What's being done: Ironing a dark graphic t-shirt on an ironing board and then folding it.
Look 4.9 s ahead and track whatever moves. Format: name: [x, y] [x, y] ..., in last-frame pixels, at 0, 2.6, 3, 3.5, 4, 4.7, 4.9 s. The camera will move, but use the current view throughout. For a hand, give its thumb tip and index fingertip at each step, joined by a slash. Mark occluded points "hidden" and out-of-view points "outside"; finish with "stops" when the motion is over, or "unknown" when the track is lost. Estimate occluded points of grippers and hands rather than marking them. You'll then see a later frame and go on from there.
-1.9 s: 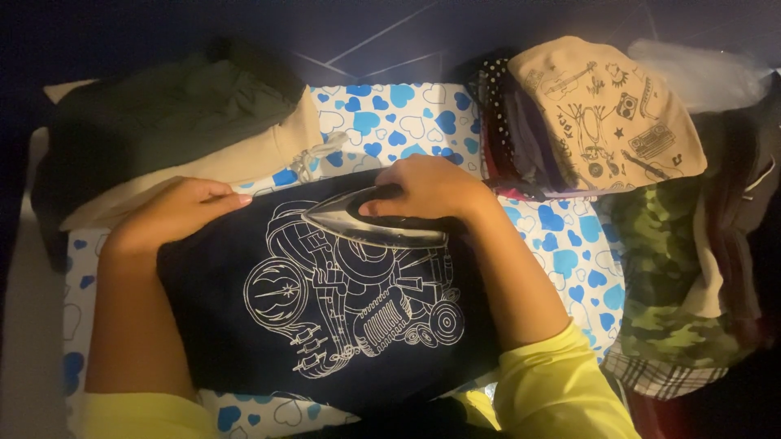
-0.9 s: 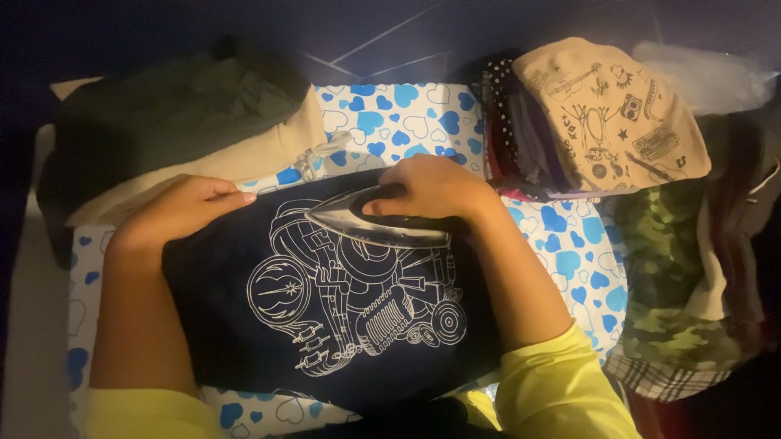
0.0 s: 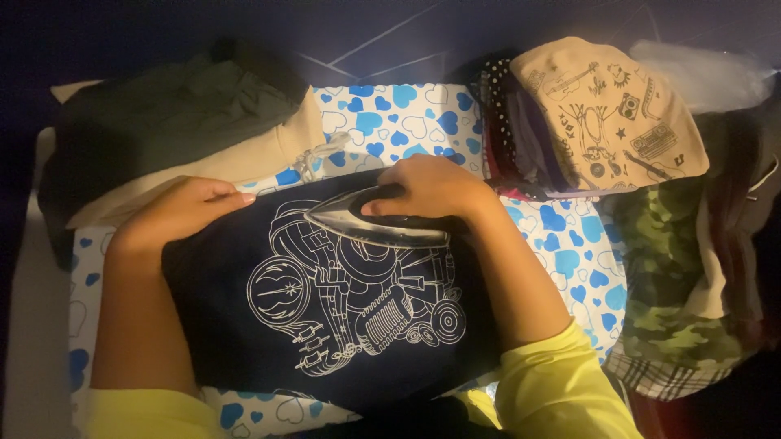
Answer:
black and silver iron: [382, 216] [395, 264] [344, 263] [306, 278] [435, 329] [301, 342] [383, 362]
navy garment with white graphic: [336, 293] hidden [328, 311] [330, 314] [314, 292] [316, 278] [325, 284]
right hand: [364, 210]/[392, 209] [412, 265]/[416, 237] [340, 261]/[373, 229] [308, 275]/[339, 244] [445, 334]/[480, 313] [301, 349]/[340, 316] [387, 379]/[420, 350]

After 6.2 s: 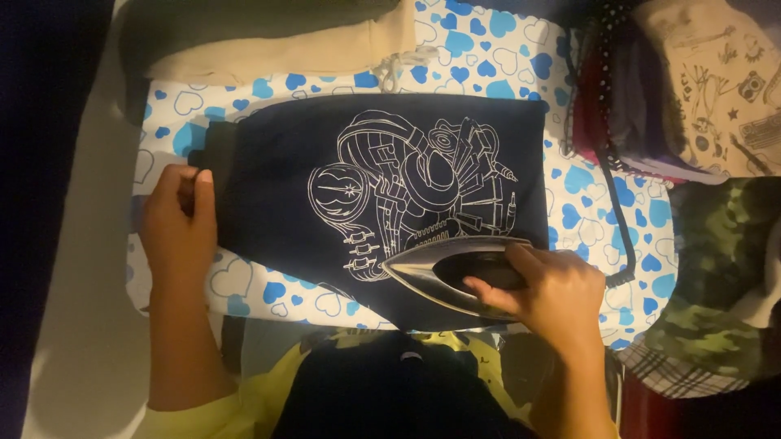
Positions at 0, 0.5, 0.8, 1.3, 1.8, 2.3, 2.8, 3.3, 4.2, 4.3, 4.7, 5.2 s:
black and silver iron: [464, 273] [465, 273] [461, 273] [416, 195] [362, 163] [358, 161] [358, 159] [355, 160] [339, 218] [326, 209] [346, 168] [476, 163]
navy garment with white graphic: [386, 202] [385, 203] [384, 203] [383, 223] [383, 211] [382, 209] [382, 209] [381, 211] [389, 229] [390, 237] [382, 219] [391, 200]
left hand: [203, 175]/[202, 183] [204, 176]/[202, 184] [203, 176]/[204, 182] [238, 139]/[210, 147] [227, 115]/[205, 115] [232, 121]/[208, 109] [230, 124]/[220, 115] [250, 135]/[227, 121] [241, 138]/[209, 118] [239, 137]/[206, 117] [243, 139]/[217, 118] [237, 144]/[201, 119]
right hand: [472, 285]/[512, 270] [469, 285]/[514, 277] [465, 277]/[519, 277] [436, 176]/[477, 157] [373, 138]/[412, 115] [376, 141]/[405, 112] [376, 140]/[403, 112] [372, 139]/[404, 114] [361, 206]/[392, 171] [353, 196]/[385, 163] [365, 159]/[410, 136] [478, 149]/[525, 136]

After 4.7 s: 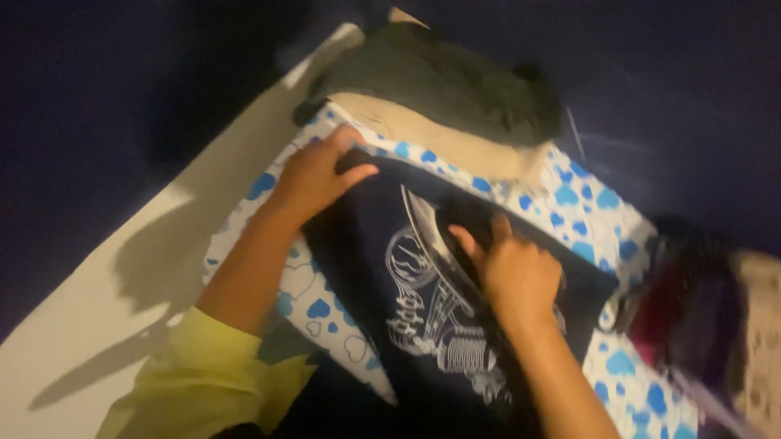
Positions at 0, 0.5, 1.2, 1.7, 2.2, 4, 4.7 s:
black and silver iron: [449, 241] [527, 289] [556, 365] [596, 354] [627, 383] stops
navy garment with white graphic: [439, 293] [451, 281] [452, 274] [412, 249] [437, 252] [436, 402] [459, 288]
left hand: [372, 172]/[362, 148] [364, 173]/[352, 143] [356, 184]/[347, 149] [323, 186]/[295, 156] [390, 369]/[389, 353] [248, 190]/[239, 191] [356, 220]/[338, 161]
right hand: [455, 238]/[497, 240] [546, 281]/[590, 292] [588, 365]/[610, 399] [602, 350]/[658, 362] [523, 419]/[523, 407] outside [489, 396]/[524, 352]

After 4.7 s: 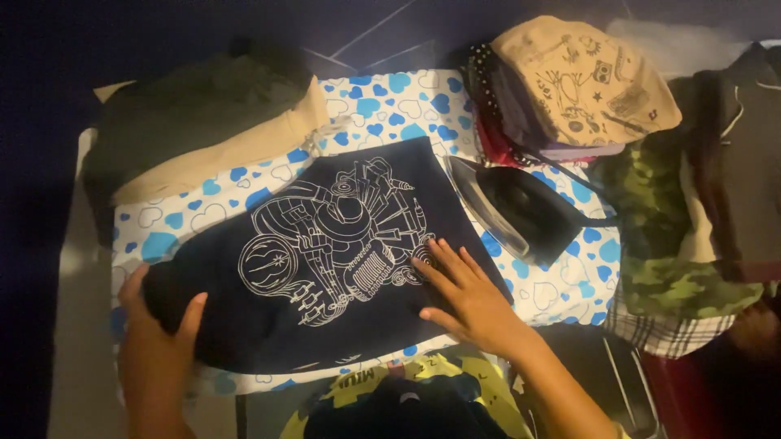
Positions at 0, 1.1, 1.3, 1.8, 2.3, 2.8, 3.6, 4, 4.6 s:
black and silver iron: [515, 210] [515, 210] [515, 210] [515, 210] [515, 210] [515, 209] [402, 267] [371, 182] [255, 246]
navy garment with white graphic: [330, 266] [350, 253] [356, 263] [360, 262] [362, 266] [344, 262] [324, 270] [323, 284] [315, 280]
left hand: [199, 297]/[141, 269] [284, 258]/[254, 228] [385, 188]/[378, 171] [423, 133]/[417, 131] [429, 135]/[419, 132] [418, 230]/[417, 189] [349, 358]/[350, 343] [343, 359]/[344, 350] [342, 360]/[345, 348]
right hand: [420, 315]/[416, 262] [488, 312]/[499, 284] [470, 311]/[492, 288] [490, 307]/[497, 302] [503, 302]/[502, 290] [522, 238]/[542, 233] [391, 265]/[427, 245] [346, 175]/[387, 156] [232, 248]/[269, 209]

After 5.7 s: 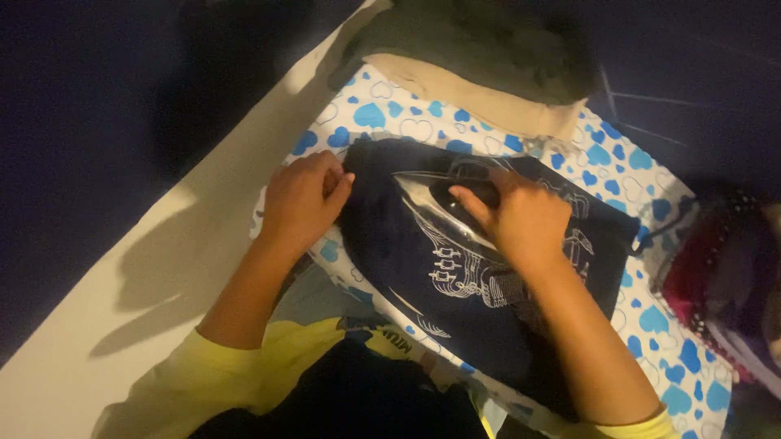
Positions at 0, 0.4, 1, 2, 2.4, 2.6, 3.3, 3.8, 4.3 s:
black and silver iron: [454, 210] [446, 212] [493, 310] [503, 332] [425, 272] [492, 279] [435, 203] [572, 232] [519, 191]
navy garment with white graphic: [470, 266] [477, 265] [482, 247] [480, 253] [479, 251] [473, 248] [467, 261] [477, 253] [470, 252]
left hand: [353, 180]/[338, 181] [355, 186]/[343, 160] [343, 177]/[337, 156] [336, 192]/[340, 170] [380, 160]/[360, 146] [381, 157]/[364, 150] [376, 137]/[359, 134] [381, 150]/[367, 140] [385, 154]/[367, 140]
right hand: [453, 195]/[491, 186] [462, 198]/[489, 200] [497, 316]/[528, 310] [502, 342]/[539, 349] [430, 278]/[463, 267] [497, 281]/[530, 282] [445, 199]/[474, 198] [587, 213]/[620, 225] [532, 177]/[559, 181]

